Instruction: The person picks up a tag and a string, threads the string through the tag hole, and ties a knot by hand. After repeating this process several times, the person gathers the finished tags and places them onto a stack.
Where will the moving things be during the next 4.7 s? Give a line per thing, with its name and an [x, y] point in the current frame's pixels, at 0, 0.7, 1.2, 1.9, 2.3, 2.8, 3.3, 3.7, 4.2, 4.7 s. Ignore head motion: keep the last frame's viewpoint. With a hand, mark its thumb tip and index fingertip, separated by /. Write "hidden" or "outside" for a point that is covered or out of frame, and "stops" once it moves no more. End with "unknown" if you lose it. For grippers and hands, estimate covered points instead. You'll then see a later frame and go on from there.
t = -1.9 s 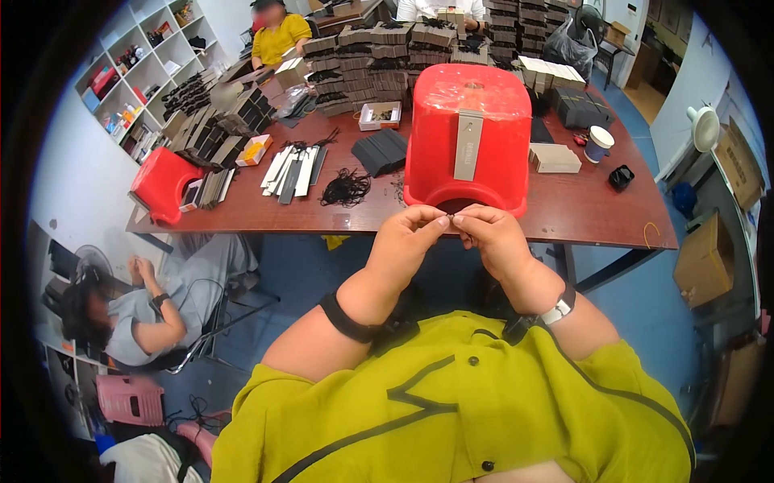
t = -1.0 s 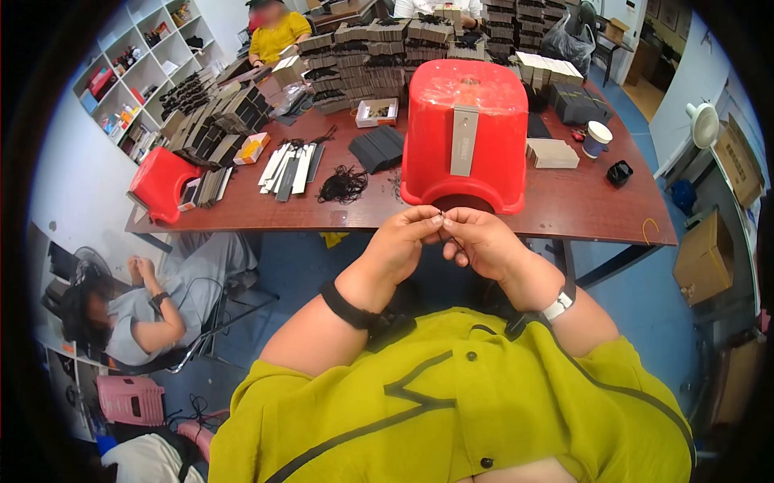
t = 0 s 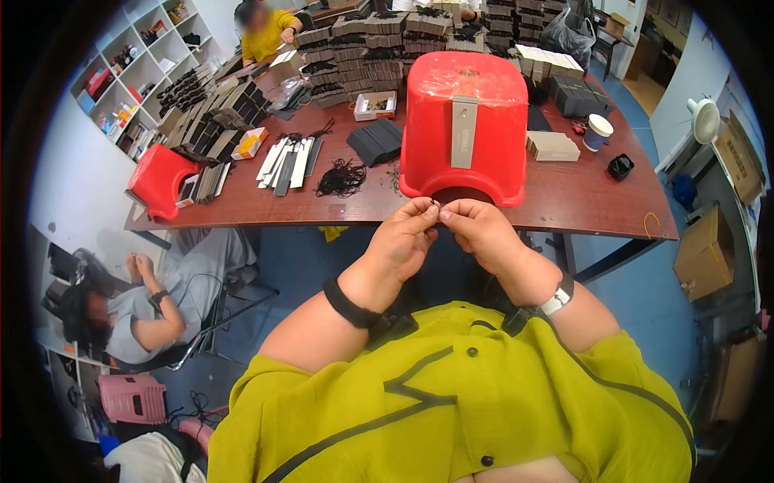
black string: [438, 205] [441, 224] [446, 199] [441, 195] [449, 224] [453, 252] [440, 228] [445, 208] [443, 213] [396, 182]
left hand: [430, 206]/[432, 201] [438, 236]/[436, 231] [433, 193]/[439, 195] [440, 200]/[439, 196] [445, 227]/[442, 223] [445, 253]/[450, 243] [435, 233]/[435, 226] [436, 213]/[435, 207] [438, 222]/[436, 212] [386, 174]/[390, 174]
right hand: [444, 213]/[439, 219] [449, 232]/[450, 230] [454, 215]/[454, 203] [456, 193]/[446, 203] [456, 230]/[462, 224] [462, 259]/[467, 249] [449, 242]/[450, 235] [458, 207]/[452, 209] [450, 212]/[446, 215] [470, 195]/[466, 173]

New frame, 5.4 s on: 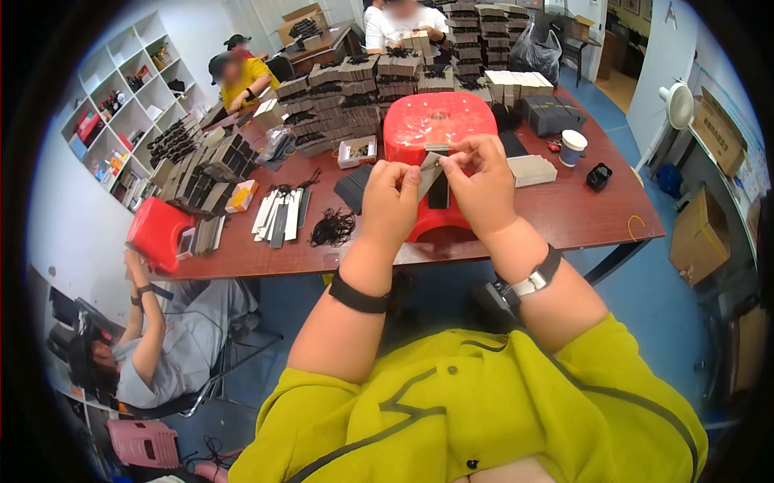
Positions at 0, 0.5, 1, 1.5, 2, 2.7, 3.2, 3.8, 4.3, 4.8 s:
black string: [429, 165] [433, 167] [432, 171] [431, 177] [427, 182] [433, 202] [452, 220] [459, 221] hidden hidden
gray and white paper tag set: [427, 178] [437, 181] [432, 184] [421, 196] [424, 215] [433, 233] [450, 248] [441, 251] [476, 253] [292, 197]
left hand: [416, 169]/[412, 178] [426, 180]/[420, 179] [428, 192]/[421, 174] [420, 199]/[424, 182] [414, 197]/[423, 196] [412, 198]/[422, 186] [432, 220]/[442, 193] [451, 226]/[459, 224] [477, 268]/[477, 245] [300, 194]/[283, 189]
right hand: [446, 161]/[459, 148] [448, 169]/[457, 148] [426, 211]/[452, 175] [440, 203]/[442, 191] [438, 172]/[433, 177] [451, 202]/[430, 186] [445, 213]/[436, 213] [472, 216]/[475, 212] [518, 178]/[515, 179] [439, 233]/[439, 237]

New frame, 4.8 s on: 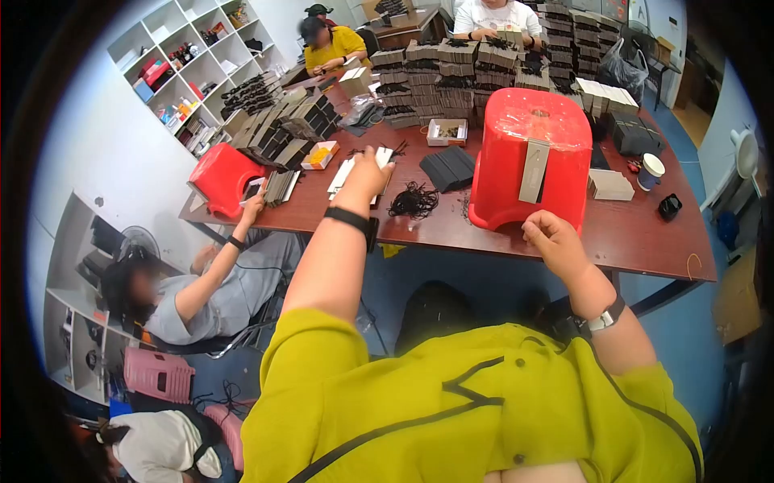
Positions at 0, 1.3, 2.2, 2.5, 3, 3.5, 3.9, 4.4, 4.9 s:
gray and white paper tag set: [380, 163] [389, 176] stops
black string: hidden hidden hidden [466, 220] [530, 229] [508, 230] [516, 234] [509, 238] [530, 236]
left hand: [389, 162]/[371, 154] [376, 95]/[377, 98] [464, 223]/[462, 218] [469, 225]/[465, 218] [529, 233]/[533, 230] [501, 212]/[514, 200] [505, 236]/[510, 215] [490, 216]/[496, 222] [526, 252]/[523, 249]
right hand: [528, 226]/[526, 230] [540, 226]/[540, 233] [532, 234]/[531, 241] [532, 234]/[531, 241] [538, 231]/[532, 222] [517, 248]/[509, 249] [535, 239]/[529, 244] [542, 229]/[538, 235] [535, 232]/[528, 224]

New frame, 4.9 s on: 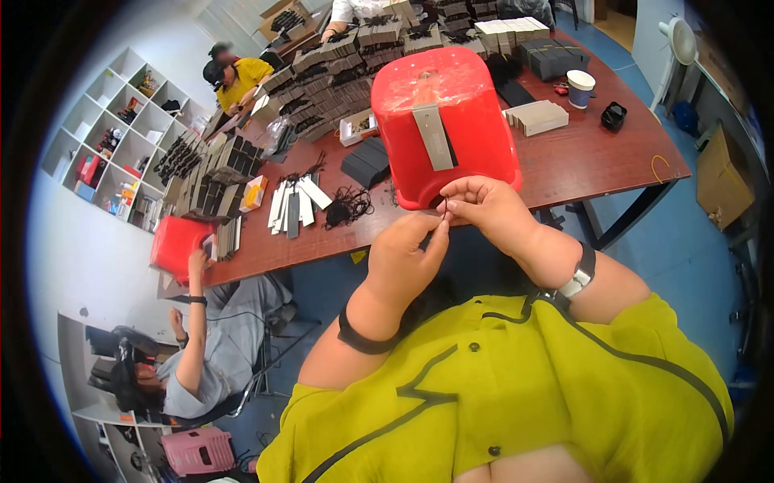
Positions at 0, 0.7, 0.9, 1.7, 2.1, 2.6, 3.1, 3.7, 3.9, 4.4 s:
black string: [445, 209] [443, 210] [444, 212] [446, 178] [441, 149] [449, 221] [448, 237] [424, 214] [430, 215] [434, 216]
left hand: [445, 228]/[440, 226] [444, 226]/[440, 226] [445, 230]/[442, 229] [408, 206]/[404, 212] [349, 192]/[350, 193] [438, 234]/[439, 213] [437, 241]/[441, 231] [414, 214]/[416, 212] [419, 219]/[421, 216] [411, 222]/[406, 196]
right hand: [451, 202]/[442, 196] [449, 211]/[439, 201] [450, 208]/[440, 200] [490, 153]/[480, 144] [549, 107]/[549, 92] [451, 213]/[452, 189] [453, 237]/[449, 215] [435, 214]/[427, 215] [440, 213]/[436, 217] [449, 214]/[449, 214]

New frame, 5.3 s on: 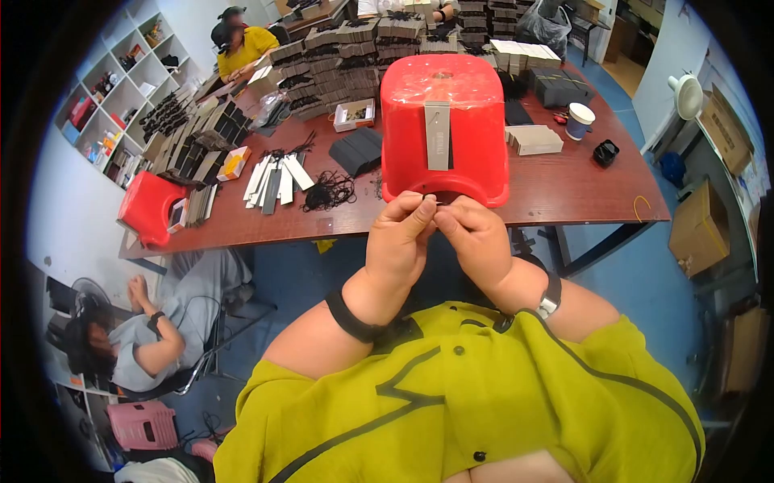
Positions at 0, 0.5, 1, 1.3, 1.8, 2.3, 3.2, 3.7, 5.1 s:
black string: [437, 205] [441, 217] [431, 208] [432, 217] [440, 245] [429, 218] [436, 217] [435, 216] [419, 196]
left hand: [424, 205]/[425, 201] [433, 223]/[439, 222] [432, 218]/[430, 215] [432, 228]/[430, 216] [429, 247]/[438, 236] [423, 222]/[424, 216] [433, 226]/[429, 215] [430, 223]/[427, 215] [371, 179]/[372, 182]
right hand: [435, 225]/[434, 213] [453, 201]/[441, 203] [449, 211]/[437, 215] [443, 222]/[442, 219] [451, 255]/[455, 248] [441, 227]/[441, 223] [444, 213]/[441, 216] [445, 212]/[441, 214] [451, 195]/[447, 196]

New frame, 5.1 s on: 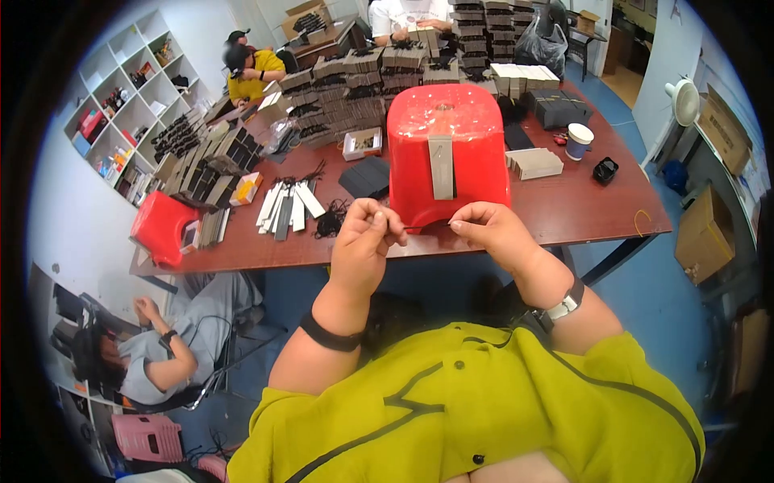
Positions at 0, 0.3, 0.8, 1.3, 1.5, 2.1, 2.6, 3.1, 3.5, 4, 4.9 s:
black string: [424, 226] [425, 180] [414, 166] [436, 164] [437, 165] [436, 163] [436, 166] [431, 173] [423, 182] [434, 193] [451, 231]
gray and white paper tag set: [441, 168] [441, 168] [441, 168] [438, 169] [440, 172] [440, 173] [435, 170] [425, 189] [425, 224] [434, 225] [430, 289]
left hand: [380, 212]/[381, 214] [393, 168]/[390, 170] [386, 154]/[382, 158] [424, 182]/[422, 162] [431, 189]/[431, 171] [431, 191]/[433, 173] [429, 189]/[431, 176] [423, 198]/[422, 182] [418, 198]/[418, 201] [430, 206]/[432, 207] [438, 241]/[443, 210]
right hand: [454, 224]/[450, 224] [463, 167]/[458, 156] [448, 155]/[454, 145] [436, 193]/[456, 152] [432, 194]/[458, 153] [433, 196]/[456, 154] [441, 190]/[454, 169] [450, 192]/[454, 186] [432, 166]/[428, 174] [459, 174]/[453, 178] [441, 227]/[439, 236]

